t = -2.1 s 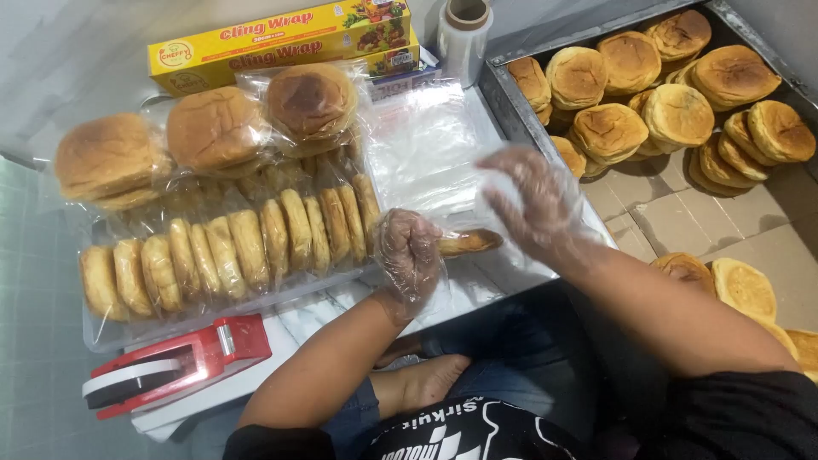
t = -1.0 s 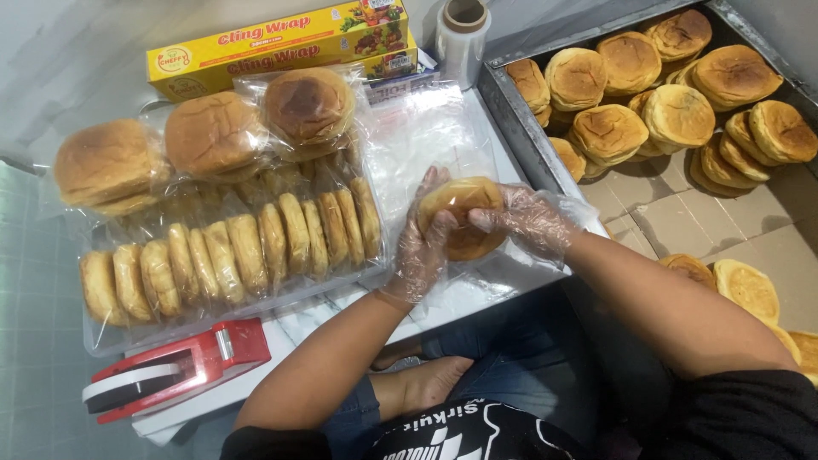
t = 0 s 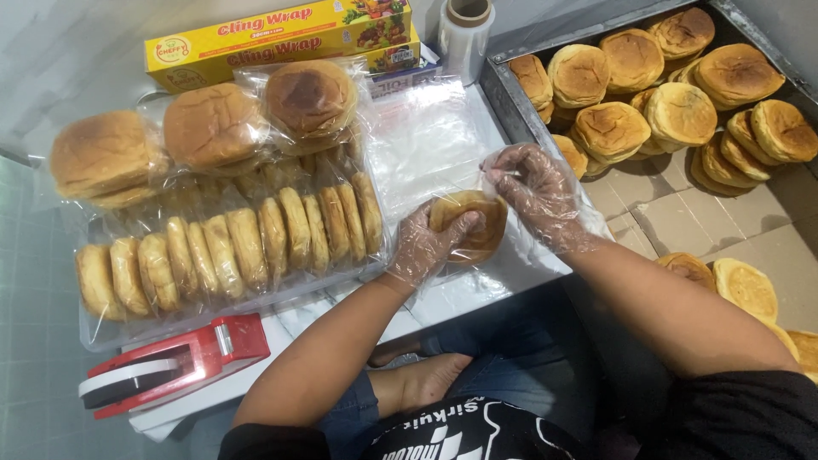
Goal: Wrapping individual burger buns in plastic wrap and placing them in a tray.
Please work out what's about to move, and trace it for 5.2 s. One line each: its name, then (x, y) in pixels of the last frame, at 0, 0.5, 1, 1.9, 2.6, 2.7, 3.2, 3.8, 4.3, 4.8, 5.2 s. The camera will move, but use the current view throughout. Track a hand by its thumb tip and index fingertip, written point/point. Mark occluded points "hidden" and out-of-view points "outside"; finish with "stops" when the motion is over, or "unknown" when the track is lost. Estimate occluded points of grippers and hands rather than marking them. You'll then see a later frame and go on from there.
burger bun in clear wrapper: (468, 226) (474, 229) (479, 237) (469, 218) (453, 211) (451, 207) (441, 198) (425, 187) (435, 191) (446, 194) (457, 208)
left hand: (465, 201)/(461, 221) (483, 215)/(469, 207) (478, 223)/(471, 214) (470, 203)/(442, 156) (453, 201)/(443, 195) (436, 199)/(425, 197) (424, 191)/(420, 192) (400, 192)/(387, 181) (433, 192)/(436, 189) (428, 199)/(417, 171) (452, 211)/(427, 173)
right hand: (485, 174)/(492, 168) (485, 176)/(484, 178) (477, 189)/(485, 190) (480, 165)/(461, 144) (470, 224)/(462, 162) (464, 250)/(460, 181) (471, 250)/(463, 222) (481, 186)/(489, 162) (497, 168)/(504, 169) (525, 148)/(508, 133) (463, 208)/(450, 187)

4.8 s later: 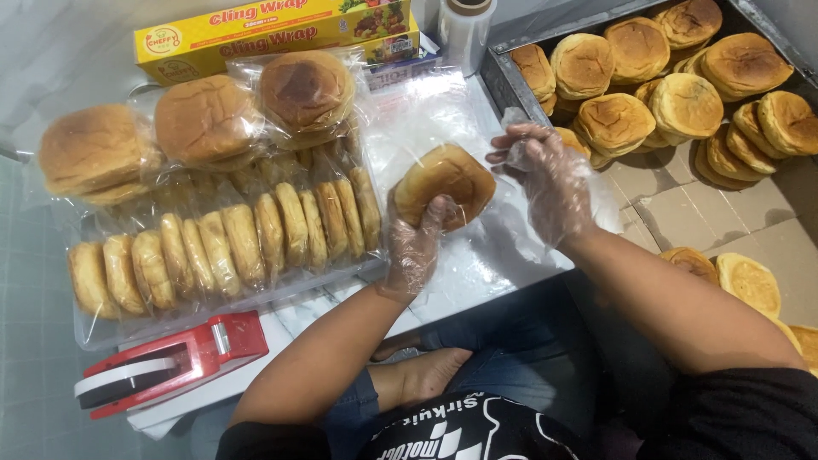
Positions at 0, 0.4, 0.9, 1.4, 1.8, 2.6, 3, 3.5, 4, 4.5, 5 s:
burger bun in clear wrapper: (445, 189) (456, 204) (461, 214) (471, 230) (474, 234) (459, 207) (456, 207) (464, 206) (479, 220) outside (61, 144)
left hand: (427, 195)/(415, 166) (451, 207)/(425, 167) (462, 209)/(450, 196) (478, 216)/(463, 208) (483, 218)/(467, 209) (440, 187)/(448, 198) (440, 186)/(433, 165) (458, 179)/(458, 171) (440, 208)/(458, 193) outside/(9, 173) (46, 153)/(48, 166)
right hand: (526, 142)/(509, 126) (462, 204)/(449, 182) (476, 187)/(469, 161) (496, 166)/(492, 163) (492, 168)/(498, 172) (447, 225)/(457, 173) (450, 255)/(448, 196) (509, 141)/(460, 169) (538, 124)/(487, 140) (546, 118)/(492, 147) (538, 117)/(490, 150)

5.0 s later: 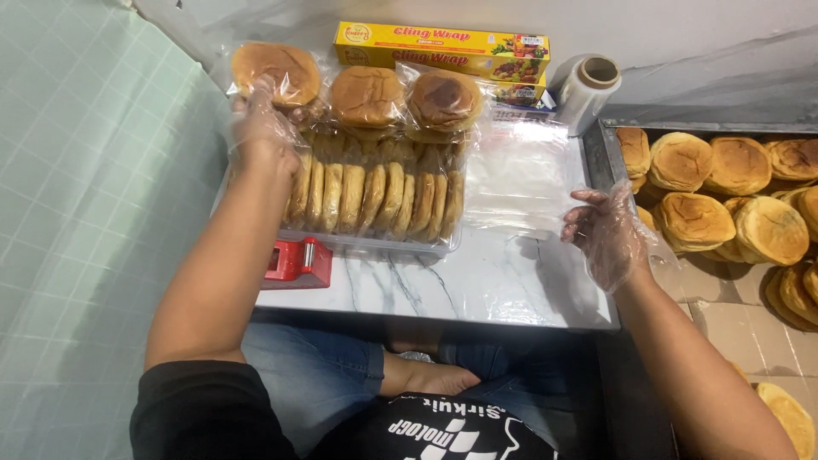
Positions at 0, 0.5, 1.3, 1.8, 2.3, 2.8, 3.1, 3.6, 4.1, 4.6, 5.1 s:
clear plastic bag: hidden hidden hidden (523, 176) (523, 176) (523, 176) (523, 176) (525, 174) (530, 180) (547, 184) (544, 185)
left hand: (266, 77)/(255, 87) (265, 90)/(219, 101) (527, 279)/(544, 276) (540, 247)/(524, 208) (541, 235)/(519, 203) (536, 232)/(514, 200) (537, 225)/(516, 196) (550, 238)/(554, 207) (553, 259)/(554, 191) (514, 213)/(511, 174) (503, 201)/(496, 174)
right hand: (630, 182)/(576, 197) (623, 183)/(572, 201) (629, 190)/(596, 193) (617, 190)/(592, 196) (617, 189)/(584, 198) (616, 189)/(581, 198) (614, 190)/(585, 196) (582, 208)/(599, 184) (563, 212)/(578, 176) (605, 193)/(624, 169) (576, 202)/(597, 187)

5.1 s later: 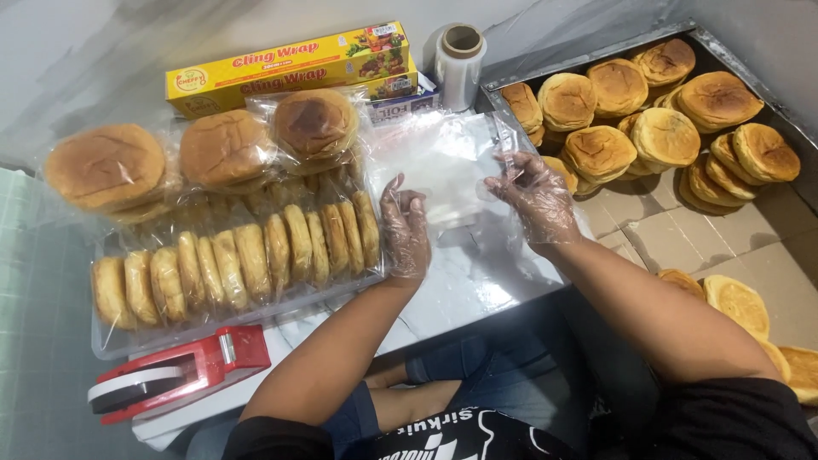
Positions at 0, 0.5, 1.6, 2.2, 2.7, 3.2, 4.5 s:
clear plastic bag: (447, 170) (440, 175) (466, 234) (468, 242) (471, 235) (476, 223) (458, 197)
left hand: (415, 200)/(398, 175) (416, 202)/(393, 171) (448, 216)/(441, 216) (449, 214)/(438, 214) (437, 222)/(445, 193) (446, 215)/(477, 200) (429, 213)/(427, 176)
right hand: (480, 180)/(495, 157) (484, 177)/(481, 149) (476, 194)/(444, 194) (471, 230)/(462, 229) (461, 236)/(445, 219) (528, 187)/(469, 180) (575, 142)/(583, 122)

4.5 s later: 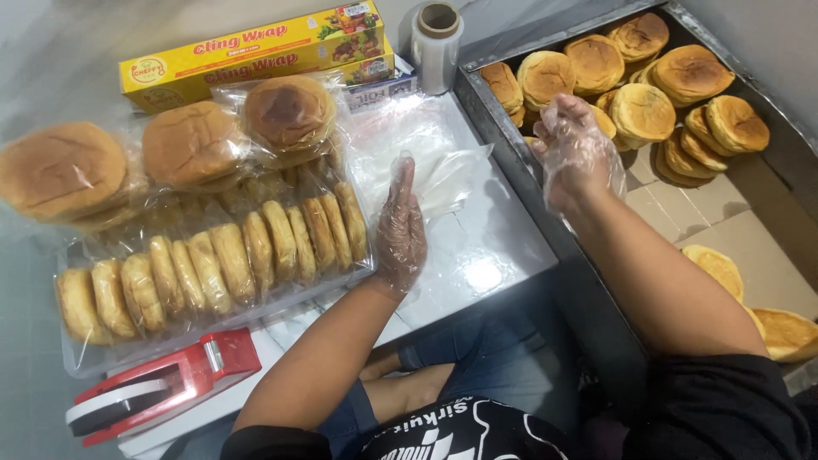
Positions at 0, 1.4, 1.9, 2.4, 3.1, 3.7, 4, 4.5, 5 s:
clear plastic bag: (441, 183) (442, 186) (441, 185) (435, 180) (436, 182) (453, 204) (460, 206) (464, 195) (467, 170)
burger bun with dark creased top: hidden (653, 276) (653, 209) (483, 193) (494, 181) (473, 207) (473, 194) (464, 182) (466, 170)
left hand: (412, 201)/(408, 162) (413, 204)/(411, 169) (413, 203)/(410, 167) (416, 198)/(417, 162) (418, 196)/(423, 160) (428, 200)/(439, 168) (456, 219)/(472, 196) (476, 238)/(504, 230) (468, 227)/(491, 202)
right hand: (555, 120)/(562, 99) (669, 279)/(651, 245) (668, 216)/(660, 194) (511, 186)/(512, 185) (503, 180)/(497, 155) (489, 198)/(477, 195) (498, 196)/(485, 189) (498, 214)/(491, 188) (494, 202)/(486, 173)

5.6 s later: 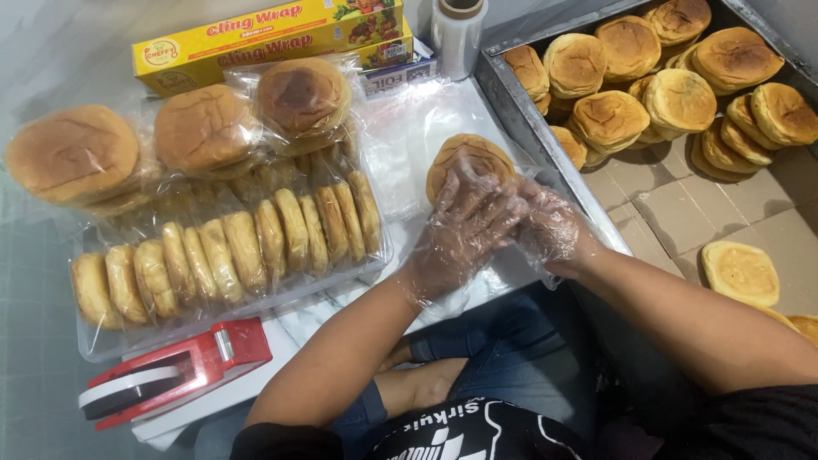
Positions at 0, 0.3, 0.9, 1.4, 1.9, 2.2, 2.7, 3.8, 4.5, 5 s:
clear plastic bag: (476, 176) (478, 179) (486, 163) (484, 167) (475, 172) (475, 182) (469, 192) (463, 189) (464, 173) (513, 214)
burger bun with dark creased top: (470, 174) (472, 175) (486, 167) (482, 171) (474, 181) (474, 187) (463, 195) (455, 189) (454, 171) (504, 215)
left hand: (507, 245)/(526, 211) (524, 273)/(545, 234) (447, 194)/(389, 152) (454, 194)/(437, 158) (502, 240)/(469, 178) (494, 246)/(473, 183) (484, 238)/(474, 187) (498, 223)/(489, 201) (477, 210)/(477, 191) (465, 205)/(437, 155)
right hand: (510, 195)/(496, 180) (520, 200)/(510, 193) (524, 183)/(511, 146) (509, 203)/(512, 157) (502, 222)/(506, 187) (493, 231)/(497, 183) (495, 220)/(504, 180) (527, 182)/(526, 151) (522, 191)/(496, 170) (539, 190)/(551, 190)

